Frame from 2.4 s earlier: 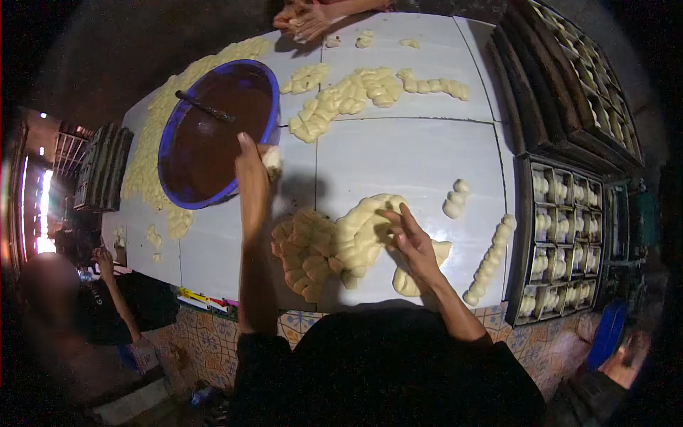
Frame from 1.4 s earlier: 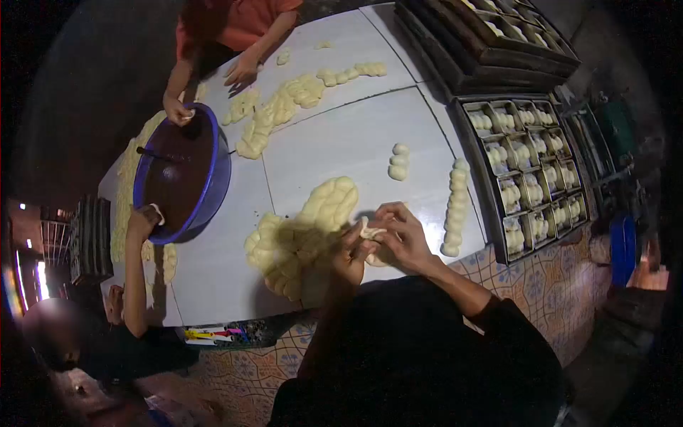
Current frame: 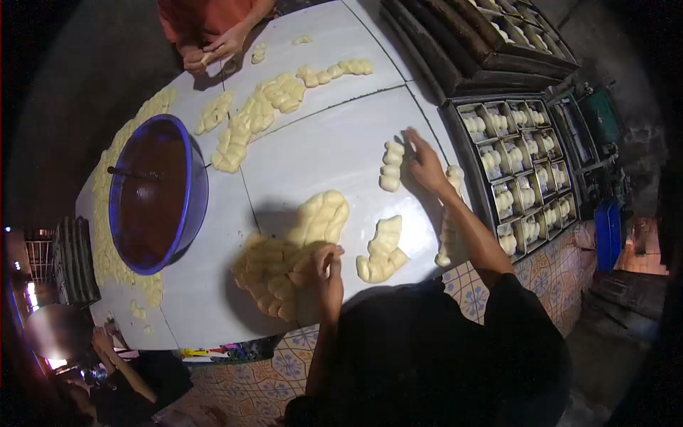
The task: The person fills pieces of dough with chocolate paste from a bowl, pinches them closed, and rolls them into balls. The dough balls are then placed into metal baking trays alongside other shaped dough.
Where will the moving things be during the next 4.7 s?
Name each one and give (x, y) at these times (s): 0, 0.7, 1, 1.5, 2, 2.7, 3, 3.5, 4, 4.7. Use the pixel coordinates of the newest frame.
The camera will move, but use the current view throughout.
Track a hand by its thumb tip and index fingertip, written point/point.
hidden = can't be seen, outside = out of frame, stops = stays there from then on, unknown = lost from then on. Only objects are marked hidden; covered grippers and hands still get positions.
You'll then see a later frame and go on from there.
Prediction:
pale dough piece: hidden hidden hidden hidden hidden hidden (358, 278) (315, 279) (327, 276) (350, 264)
flat dough scrap: (388, 227) (476, 209) (421, 217) (421, 217) (421, 217) (421, 217) (421, 217) (417, 205) (411, 219) (401, 236)
left hand: (337, 254)/(336, 247) (383, 239)/(385, 238) (395, 257)/(382, 235) (396, 276)/(394, 258) (352, 309)/(372, 278) (374, 309)/(344, 267) (372, 291)/(368, 271) (317, 288)/(317, 276) (311, 274)/(325, 257) (343, 280)/(342, 268)
right hand: (416, 151)/(408, 133) (471, 221)/(482, 200) (376, 273)/(375, 242) (406, 290)/(409, 278) (392, 313)/(370, 277) (414, 263)/(411, 239) (401, 280)/(397, 265) (403, 241)/(406, 219) (398, 267)/(403, 228) (335, 298)/(320, 283)

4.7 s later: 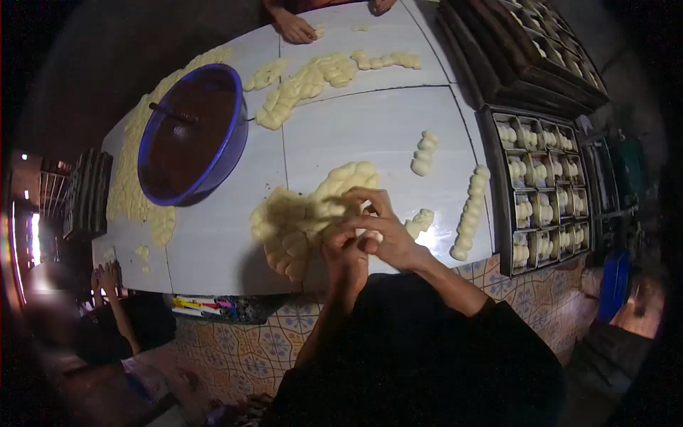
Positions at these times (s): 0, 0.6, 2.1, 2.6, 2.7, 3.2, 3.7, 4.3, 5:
pale dough piece: (369, 235) (222, 153) (430, 138) stops
pale dough piece: hidden hidden hidden (422, 220) (408, 229) (376, 228) (199, 129) (344, 193) (396, 230)
left hand: (364, 235)/(366, 224) (196, 108)/(213, 129) (376, 216)/(375, 205) (366, 227)/(369, 225) (372, 233)/(378, 225) (371, 230)/(373, 219) (199, 115)/(203, 126) (303, 177)/(330, 174) (393, 226)/(388, 219)
right hand: (354, 246)/(343, 228) (342, 214)/(341, 171) (414, 204)/(419, 175) (408, 243)/(407, 225) (409, 241)/(408, 223) (364, 232)/(352, 219) (354, 211)/(347, 162) (358, 188)/(350, 187) (400, 224)/(401, 204)

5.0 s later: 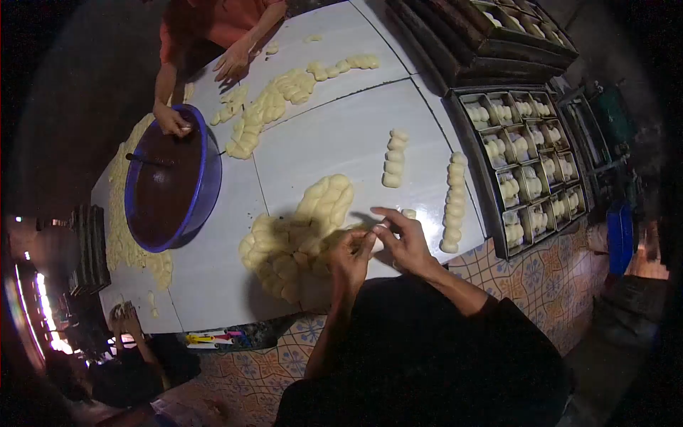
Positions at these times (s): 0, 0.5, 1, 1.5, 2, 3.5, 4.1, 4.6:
pale dough piece: (378, 237) (391, 192) stops
pale dough piece: hidden hidden (358, 230) (352, 226) (205, 184) (398, 135) stops
pale dough piece: hidden hidden hidden hidden hidden (404, 248) (378, 247) (343, 238)
left hand: (371, 236)/(365, 229) (339, 226)/(332, 210) (344, 236)/(344, 225) (297, 238)/(324, 217) (169, 158)/(186, 165) (372, 262)/(366, 242) (365, 268)/(362, 250) (320, 238)/(332, 221)
right hand: (377, 232)/(374, 212) (400, 199)/(402, 173) (362, 240)/(356, 222) (335, 254)/(320, 209) (324, 218)/(316, 181) (405, 252)/(398, 232) (382, 265)/(378, 238) (325, 253)/(315, 226)

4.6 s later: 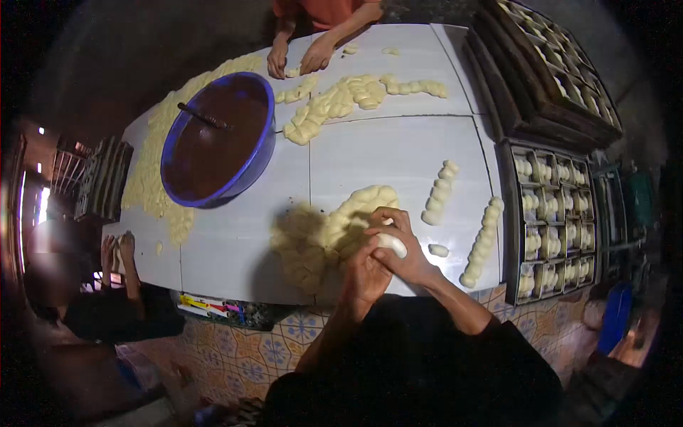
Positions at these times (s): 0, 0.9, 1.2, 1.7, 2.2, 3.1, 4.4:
pale dough piece: (391, 246) (365, 197) (383, 224) (422, 262) (443, 240) stops
pale dough piece: hidden hidden hidden hidden (412, 253) (398, 252) (361, 202)
left hand: (367, 240)/(381, 228) (332, 183)/(345, 181) (389, 238)/(379, 215) (416, 262)/(399, 234) (387, 251)/(387, 236) (376, 254)/(379, 240) (297, 173)/(346, 183)
right hand: (373, 255)/(369, 228) (382, 198)/(367, 198) (397, 239)/(391, 226) (430, 251)/(425, 245) (451, 251)/(443, 235) (402, 266)/(398, 247) (376, 206)/(364, 204)

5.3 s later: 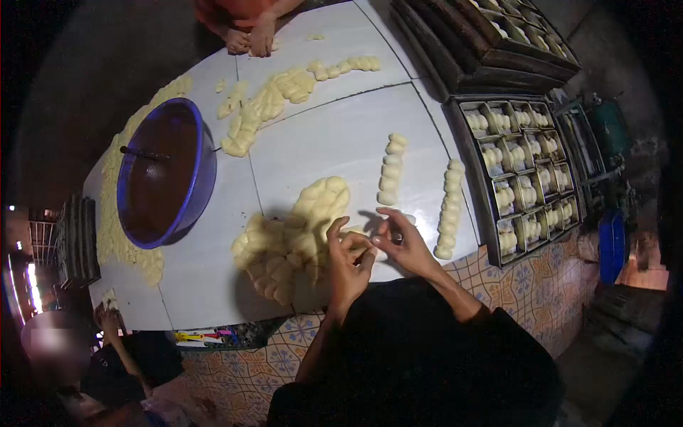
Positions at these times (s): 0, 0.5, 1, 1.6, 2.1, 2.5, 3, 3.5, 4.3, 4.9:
pale dough piece: (376, 237) (407, 208) stops
pale dough piece: hidden (350, 232) (352, 234) (340, 246) (173, 173) (225, 171) (334, 236) (371, 273) hidden hidden
pale dough piece: hidden (353, 257) (353, 257) (353, 257) (353, 257) (353, 257) hidden hidden (336, 268) (336, 252)
left hand: (375, 250)/(349, 219) (331, 245)/(332, 244) (357, 272)/(346, 252) (343, 251)/(336, 233) (150, 159)/(169, 161) (179, 180)/(226, 170) (333, 246)/(326, 228) (365, 276)/(363, 271) (327, 293)/(312, 279) (278, 264)/(320, 237)
right hand: (376, 235)/(377, 211) (418, 210)/(411, 200) (359, 234)/(355, 226) (336, 244)/(318, 227) (319, 231)/(317, 178) (320, 208)/(319, 180) (343, 250)/(336, 236) (368, 266)/(363, 245) (338, 282)/(325, 268) (321, 278)/(310, 236)

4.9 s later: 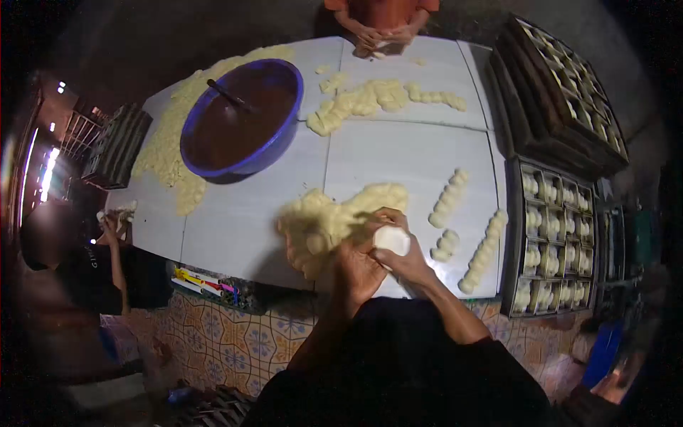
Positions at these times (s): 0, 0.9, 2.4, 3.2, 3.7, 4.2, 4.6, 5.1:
pale dough piece: (392, 240) (377, 216) (406, 266) (406, 266) (406, 266) (406, 266) (406, 266) hidden
pale dough piece: hidden hidden (353, 253) (378, 260) (282, 118) (263, 119) (321, 151) (383, 235)
left hand: (340, 229)/(382, 222) (354, 196)/(366, 199) (328, 278)/(328, 271) (376, 261)/(372, 255) (242, 107)/(277, 107) (254, 96)/(269, 122) (267, 134)/(320, 145) (379, 242)/(380, 229)
right hand: (378, 252)/(378, 217) (388, 220)/(384, 215) (350, 276)/(348, 262) (390, 246)/(380, 233) (389, 225)/(387, 173) (380, 205)/(385, 173) (381, 197)/(373, 184) (388, 242)/(386, 227)

